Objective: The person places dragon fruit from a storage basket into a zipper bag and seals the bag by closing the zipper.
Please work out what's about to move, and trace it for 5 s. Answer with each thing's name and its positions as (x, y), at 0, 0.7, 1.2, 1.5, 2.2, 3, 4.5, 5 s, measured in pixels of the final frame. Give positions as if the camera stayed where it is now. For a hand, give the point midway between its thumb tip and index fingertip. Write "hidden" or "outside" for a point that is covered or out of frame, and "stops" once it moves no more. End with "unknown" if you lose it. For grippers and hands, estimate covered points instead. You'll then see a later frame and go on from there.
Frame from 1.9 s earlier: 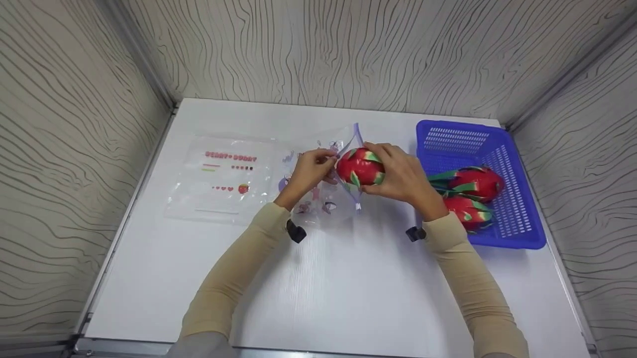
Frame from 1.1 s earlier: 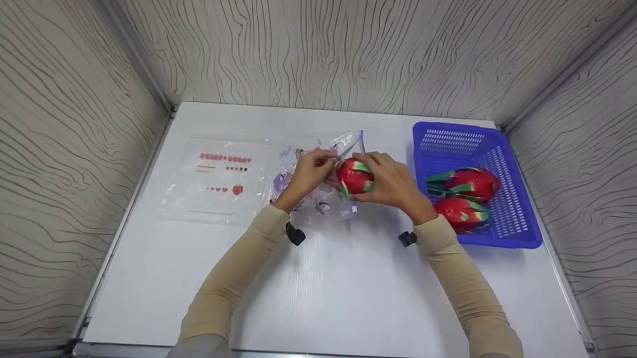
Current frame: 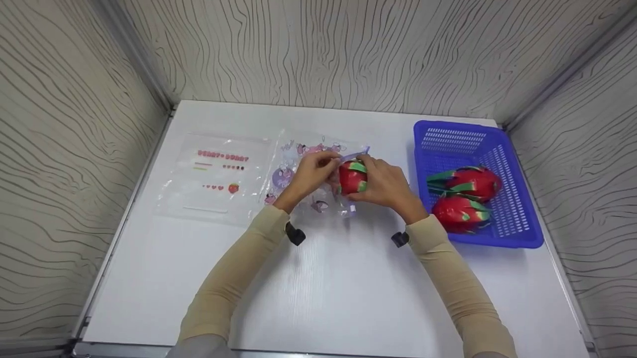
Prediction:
red dragon fruit with green tips: (351, 178) (344, 183) (345, 186) (345, 188) (346, 188) (342, 189) (325, 193) (320, 193)
right hand: (360, 187) (358, 190) (358, 193) (358, 194) (372, 198) (366, 193) (346, 204) (349, 206)

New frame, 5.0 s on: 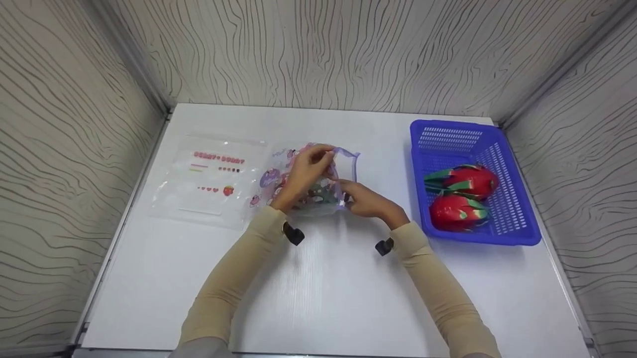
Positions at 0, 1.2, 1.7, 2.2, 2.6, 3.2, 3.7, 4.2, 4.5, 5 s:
right hand: (346, 206) (375, 181) (396, 170) (419, 164) (434, 163) (453, 165) (465, 167) (473, 173) (478, 176) (483, 182)

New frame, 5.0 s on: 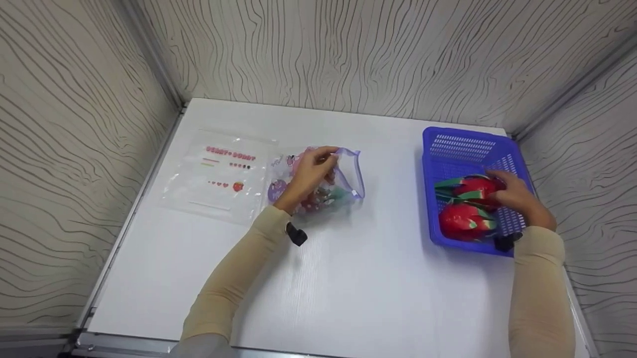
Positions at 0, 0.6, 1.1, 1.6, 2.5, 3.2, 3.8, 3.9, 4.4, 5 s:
red dragon fruit with green tips: (477, 190) (477, 189) (476, 187) (475, 187) (474, 185) (472, 181) (476, 179) (475, 179) (476, 175) (479, 169)

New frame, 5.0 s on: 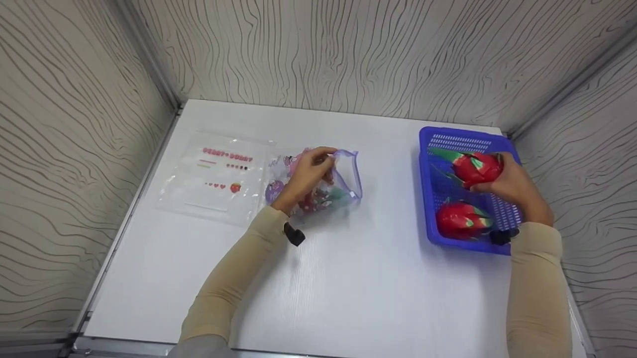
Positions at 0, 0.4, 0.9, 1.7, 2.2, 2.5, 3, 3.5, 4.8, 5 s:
red dragon fruit with green tips: (475, 168) (478, 164) (473, 160) (455, 158) (441, 160) (433, 161) (423, 163) (412, 166) (388, 170) (383, 170)
right hand: (488, 179) (491, 173) (485, 169) (467, 168) (452, 170) (446, 171) (435, 172) (423, 175) (398, 180) (394, 180)

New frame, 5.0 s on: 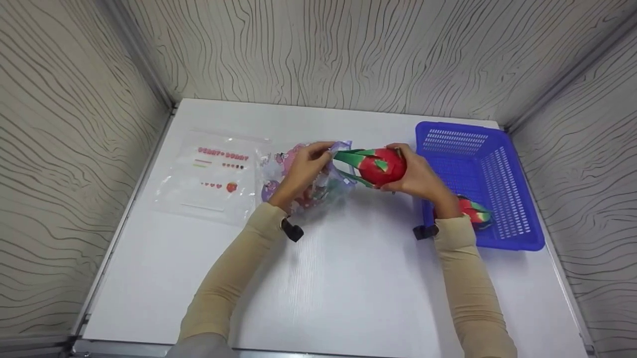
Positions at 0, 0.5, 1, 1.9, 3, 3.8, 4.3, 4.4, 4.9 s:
red dragon fruit with green tips: (379, 166) (370, 165) (363, 163) (360, 162) (354, 162) (352, 165) stops
left hand: (342, 157) (344, 158) (346, 160) (352, 167) stops
right hand: (390, 177) (382, 175) (373, 173) (370, 171) (361, 172) (358, 174) (360, 177) (360, 176) (361, 172)

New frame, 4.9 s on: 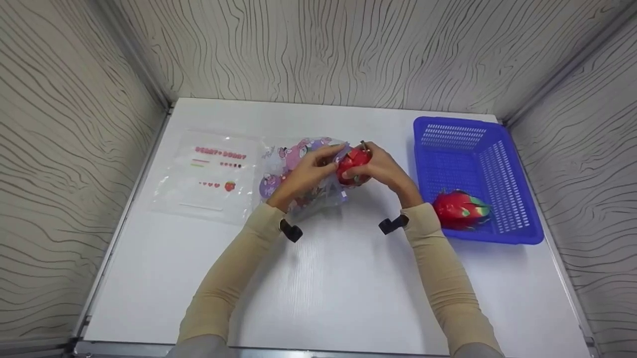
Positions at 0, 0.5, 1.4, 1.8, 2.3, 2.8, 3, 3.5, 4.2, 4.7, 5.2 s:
red dragon fruit with green tips: (351, 165) (353, 166) (343, 160) (345, 164) (342, 162) (342, 161) (341, 162) (340, 163) (336, 163) stops
left hand: (350, 164) (346, 161) (345, 159) (345, 160) (345, 164) (344, 165) (342, 162) (340, 158) (341, 159) (336, 156) (333, 156)
right hand: (359, 168) (362, 165) (346, 168) (346, 168) (349, 161) (349, 159) (346, 161) (345, 166) (341, 167) (339, 173) (340, 176)

